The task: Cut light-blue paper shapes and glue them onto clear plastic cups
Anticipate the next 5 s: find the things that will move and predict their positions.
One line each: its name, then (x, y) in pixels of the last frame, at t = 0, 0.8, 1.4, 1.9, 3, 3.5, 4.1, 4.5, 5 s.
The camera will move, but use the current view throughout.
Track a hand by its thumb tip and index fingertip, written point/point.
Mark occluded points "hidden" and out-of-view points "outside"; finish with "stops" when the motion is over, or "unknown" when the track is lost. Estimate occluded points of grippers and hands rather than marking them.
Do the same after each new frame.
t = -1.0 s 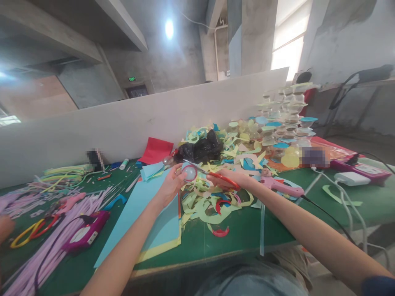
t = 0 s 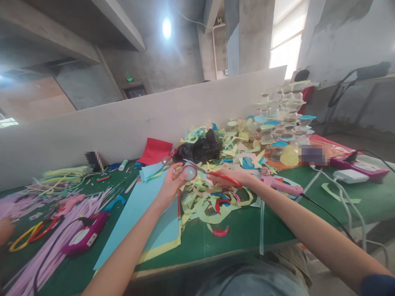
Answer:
scissors with red and yellow handles: (214, 174) (212, 175) (212, 173) (213, 175) (213, 174) (216, 176) (220, 180) (223, 182) (217, 181)
right hand: (207, 180)/(220, 185) (206, 182)/(219, 186) (206, 179)/(222, 183) (207, 182)/(220, 184) (205, 180)/(220, 184) (208, 181)/(222, 180) (212, 188)/(223, 183) (216, 188)/(225, 185) (209, 186)/(220, 189)

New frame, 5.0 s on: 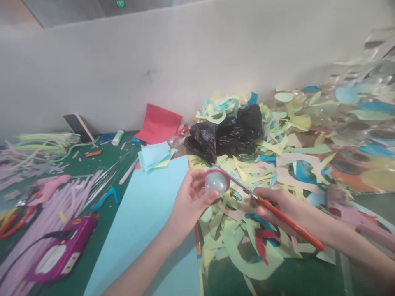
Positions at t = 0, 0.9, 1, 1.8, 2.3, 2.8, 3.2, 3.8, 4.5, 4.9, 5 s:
clear plastic cup with red rim and light-blue paper: (217, 183) (215, 182) (216, 184) (214, 183) (213, 182) (213, 182) (216, 188) (213, 187) (209, 178) (209, 179) (211, 184)
scissors with red and yellow handles: (262, 202) (261, 201) (262, 200) (260, 200) (261, 201) (260, 200) (262, 203) (263, 202) (257, 189) (250, 180) (250, 181)
left hand: (220, 188)/(208, 179) (216, 185)/(208, 177) (217, 186)/(210, 177) (214, 185)/(210, 173) (210, 181)/(202, 169) (212, 183)/(204, 172) (217, 190)/(207, 172) (210, 188)/(205, 172) (209, 181)/(203, 170) (212, 188)/(207, 175) (213, 192)/(210, 178)
right hand: (250, 212)/(264, 214) (248, 212)/(261, 215) (248, 213)/(261, 216) (246, 213)/(265, 215) (247, 208)/(270, 215) (247, 210)/(269, 215) (250, 212)/(262, 211) (251, 211)/(271, 220) (251, 192)/(267, 200) (256, 188)/(262, 188) (255, 187)/(260, 187)

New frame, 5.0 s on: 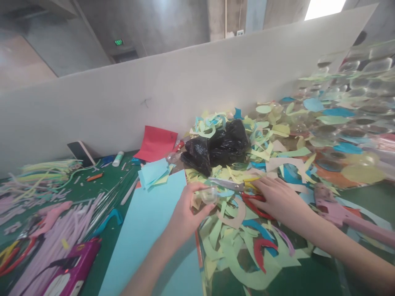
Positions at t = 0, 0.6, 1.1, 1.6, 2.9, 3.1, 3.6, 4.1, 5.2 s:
clear plastic cup with red rim and light-blue paper: (208, 196) (213, 204) (224, 209) (227, 215) (229, 208) (229, 208) (232, 213) (263, 235) (274, 233)
pink hot glue gun: (343, 216) (343, 216) (343, 216) (343, 216) (343, 216) (343, 216) (343, 216) (336, 208) (348, 231)
left hand: (211, 203)/(207, 189) (214, 217)/(221, 205) (219, 222)/(230, 212) (226, 232)/(234, 212) (233, 219)/(225, 200) (234, 218)/(226, 200) (240, 225)/(233, 203) (269, 252)/(261, 220) (281, 245)/(272, 226)
right hand: (251, 194)/(256, 194) (256, 194)/(255, 190) (235, 221)/(224, 209) (238, 220)/(230, 219) (235, 220)/(227, 206) (235, 220)/(227, 204) (262, 215)/(250, 191) (359, 223)/(351, 210) (354, 261)/(368, 278)

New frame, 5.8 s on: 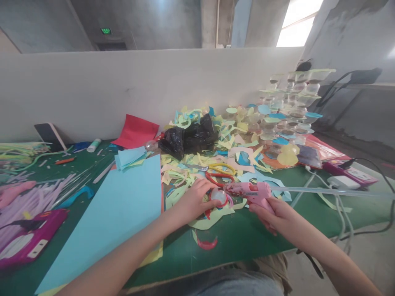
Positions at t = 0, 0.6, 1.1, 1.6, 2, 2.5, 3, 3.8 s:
pink hot glue gun: (255, 193) (256, 193) (259, 193) (259, 193) (259, 193) (271, 184) (269, 185) (259, 197)
right hand: (248, 205)/(263, 220) (249, 205)/(263, 218) (251, 204)/(263, 217) (252, 205)/(266, 218) (252, 205)/(267, 219) (262, 195)/(266, 202) (263, 195)/(262, 198) (253, 208)/(261, 218)

